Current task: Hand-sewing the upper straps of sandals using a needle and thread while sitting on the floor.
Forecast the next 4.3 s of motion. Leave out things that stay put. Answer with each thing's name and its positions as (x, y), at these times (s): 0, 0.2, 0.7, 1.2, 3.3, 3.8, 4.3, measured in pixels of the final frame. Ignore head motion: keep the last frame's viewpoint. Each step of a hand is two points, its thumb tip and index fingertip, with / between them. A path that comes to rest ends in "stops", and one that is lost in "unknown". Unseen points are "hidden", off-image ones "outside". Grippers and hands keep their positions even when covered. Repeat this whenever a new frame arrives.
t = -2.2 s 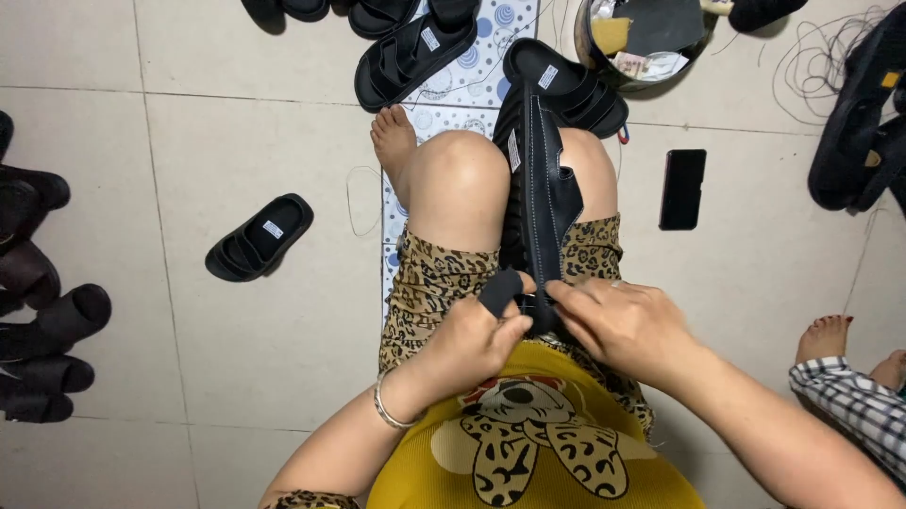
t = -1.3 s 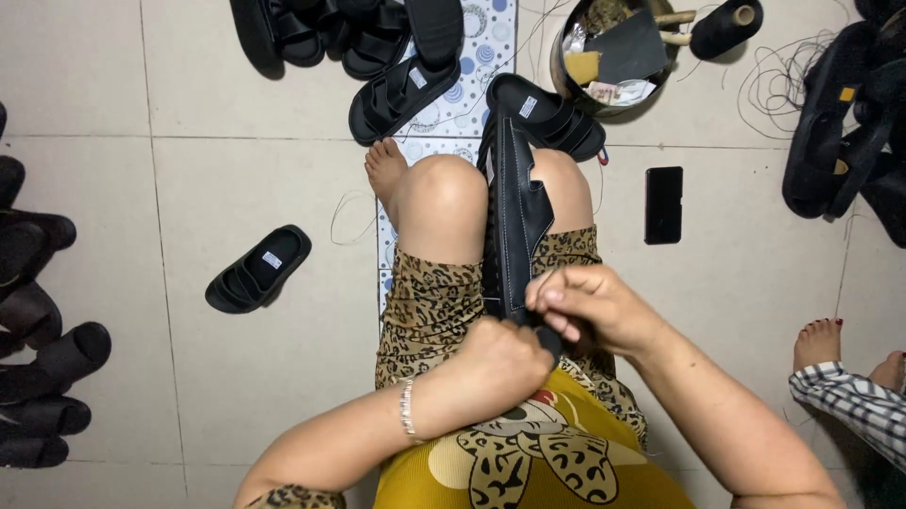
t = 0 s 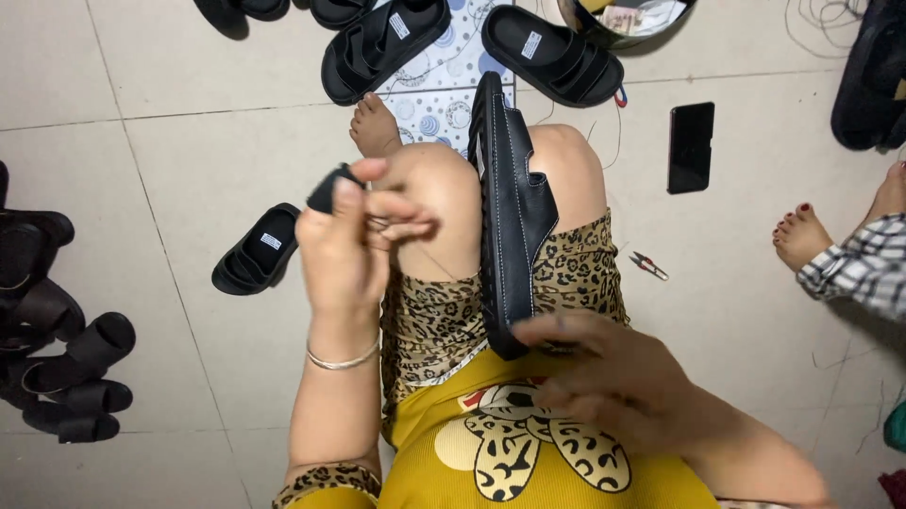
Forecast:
sewing awl: hidden (636, 225) (550, 298) (535, 300) hidden hidden hidden
sewing thread: (450, 276) (431, 270) hidden hidden (532, 296) stops
left hand: (350, 185)/(380, 166) (309, 173)/(341, 175) (480, 318)/(469, 250) (506, 333)/(470, 236) unknown
right hand: (571, 396)/(554, 394) (604, 234)/(611, 284) (583, 326)/(545, 287) (576, 321)/(533, 289) (552, 289)/(550, 304) stops

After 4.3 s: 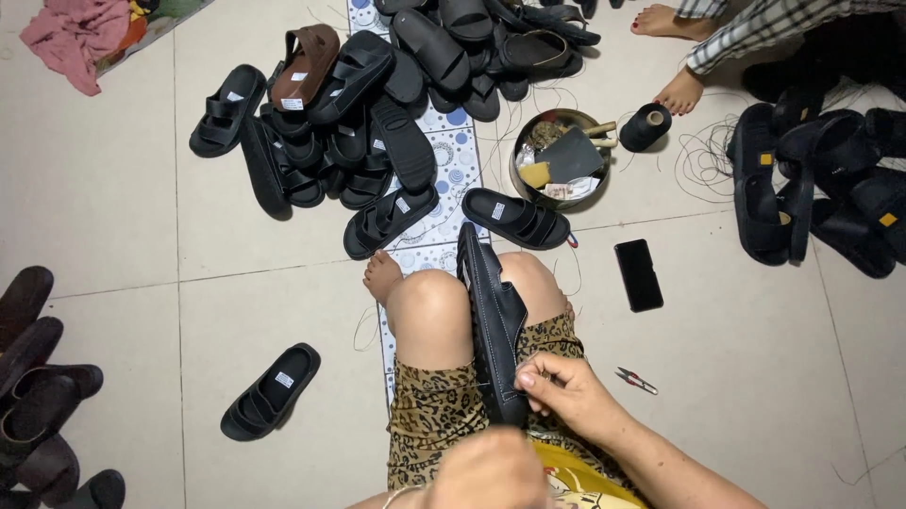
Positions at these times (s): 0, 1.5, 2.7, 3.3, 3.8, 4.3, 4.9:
black sandal with white stitching: (493, 322) (493, 322) (494, 314) (490, 304) (501, 318) (479, 318) (479, 318)
sewing awl: hidden hidden (529, 385) (539, 384) (542, 382) (644, 384) (562, 409)
sewing thread: (510, 389) hidden hidden (487, 384) (493, 383) (480, 385) (482, 379)
left hand: (569, 477)/(534, 484) (415, 392)/(449, 393) (492, 428)/(469, 334) (509, 413)/(466, 331) (472, 412)/(469, 378) (438, 386)/(446, 367) (436, 389)/(431, 362)
right hand: (523, 380)/(522, 392) (588, 379)/(576, 336) (558, 404)/(520, 380) (577, 403)/(535, 373) (544, 395)/(527, 359) (629, 393)/(601, 361) (565, 407)/(552, 391)

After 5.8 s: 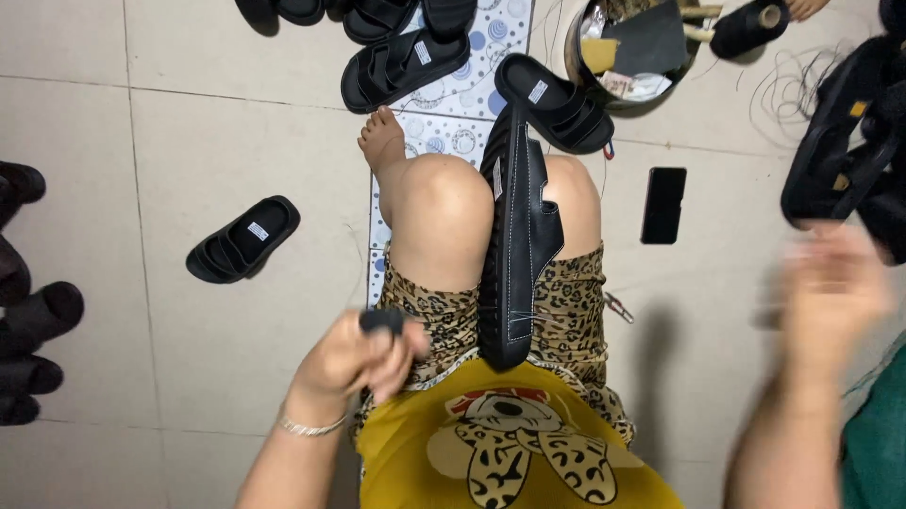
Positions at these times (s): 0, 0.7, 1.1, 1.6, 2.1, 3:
black sandal with white stitching: (515, 238) (515, 238) (515, 238) (524, 232) (524, 230) (508, 262)
sewing awl: hidden hidden (555, 310) (549, 311) (553, 304) (604, 319)
sewing thread: (527, 317) (476, 302) (483, 299) (493, 298) (502, 297) (532, 320)
left hand: (392, 342)/(411, 354) (273, 184)/(306, 212) (458, 312)/(455, 253) (506, 353)/(496, 253) (507, 337)/(488, 265) (442, 297)/(423, 243)
right hand: (801, 272)/(808, 242) (638, 247)/(641, 242) (580, 337)/(548, 297) (579, 336)/(542, 308) (546, 318)/(538, 280) (589, 322)/(585, 330)

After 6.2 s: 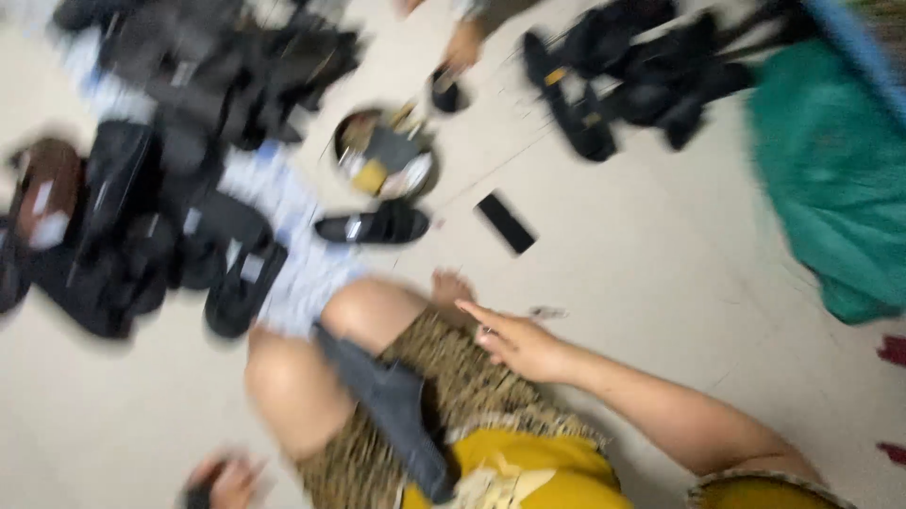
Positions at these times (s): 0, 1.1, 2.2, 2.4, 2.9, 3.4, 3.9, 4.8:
black sandal with white stitching: (388, 407) (389, 378) (396, 383) stops
sewing awl: (488, 332) (444, 423) (543, 384) (494, 408) (473, 432) (580, 178) (498, 437) (447, 424)
sewing thread: hidden hidden (417, 455) (431, 445) (442, 432) (452, 421) (339, 441) hidden
right hand: (484, 339)/(463, 302) (479, 433)/(443, 420) (541, 394)/(503, 375) (481, 437)/(471, 437) (451, 426)/(449, 436) (555, 184)/(555, 184) (487, 453)/(467, 451) (486, 436)/(439, 420)

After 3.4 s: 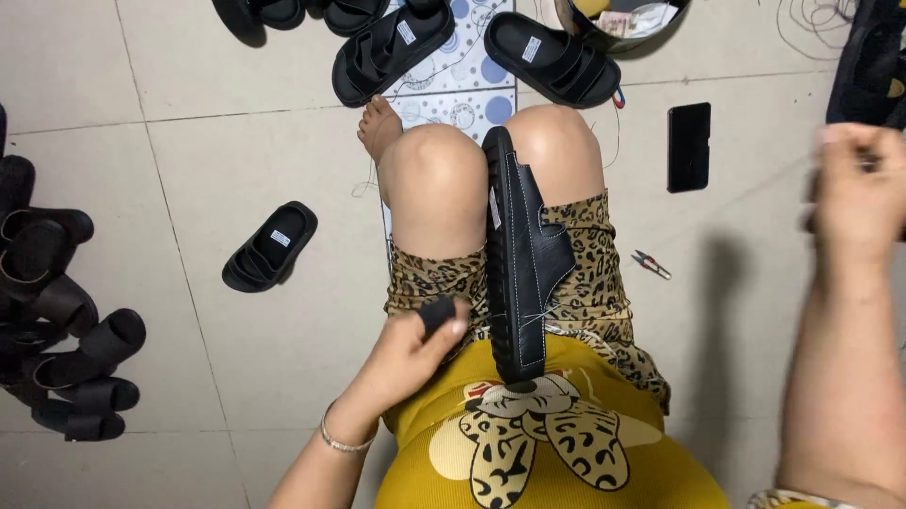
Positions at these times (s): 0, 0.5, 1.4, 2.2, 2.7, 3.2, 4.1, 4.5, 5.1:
sewing awl: (865, 158) (594, 368) (542, 324) (527, 317) (539, 323) (599, 321) (596, 283) (593, 285) (606, 280)
sewing thread: (538, 321) (462, 285) hidden hidden (501, 319) (542, 321) hidden hidden (555, 323)
left hand: (458, 328)/(456, 327) (413, 241)/(433, 245) (504, 353)/(487, 247) (516, 351)/(490, 239) (489, 335)/(501, 316) (394, 274)/(378, 248) (545, 324)/(537, 327) (559, 357)/(537, 358) (518, 407)/(510, 409)
right hand: (821, 148)/(821, 148) (576, 375)/(551, 360) (573, 358)/(538, 317) (533, 332)/(543, 315) (544, 337)/(536, 311) (575, 331)/(560, 326) (558, 298)/(555, 295) (555, 299)/(556, 300) (568, 296)/(563, 278)

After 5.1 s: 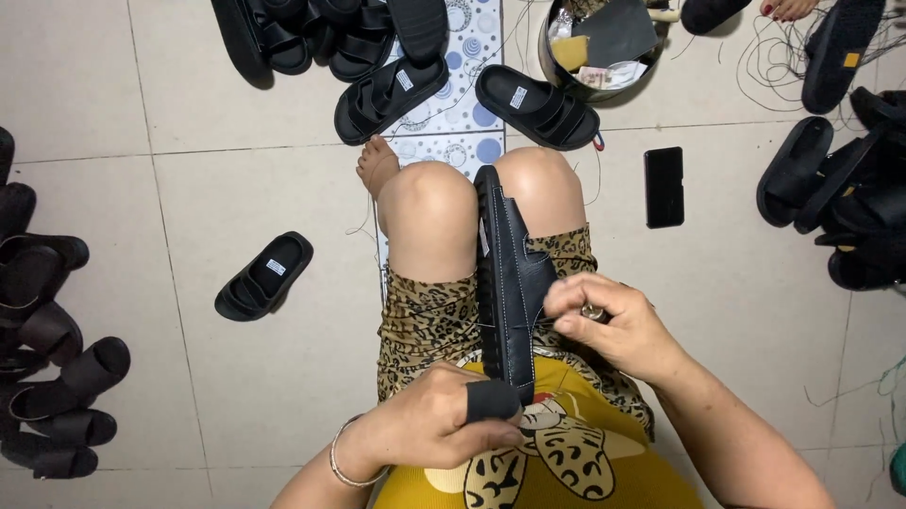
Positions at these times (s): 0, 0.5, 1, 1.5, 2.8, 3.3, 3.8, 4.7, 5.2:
sewing awl: (593, 312) (590, 340) (647, 322) (697, 306) (544, 352) (546, 347) (529, 343) (617, 342) (590, 354)
sewing thread: (545, 353) (538, 351) (541, 347) (543, 343) hidden hidden hidden (546, 354) (523, 330)
left hand: (509, 436)/(501, 438) (508, 437)/(495, 435) (479, 363)/(485, 362) (456, 359)/(481, 368) (494, 386)/(484, 278) (510, 388)/(493, 281) (460, 372)/(463, 367) (166, 232)/(208, 236) unknown
right hand: (557, 328)/(552, 310) (551, 358)/(573, 365) (517, 351)/(506, 346) (678, 305)/(669, 271) (577, 368)/(533, 340) (580, 371)/(547, 340) (540, 361)/(542, 325) (602, 375)/(580, 342) (555, 365)/(550, 338)

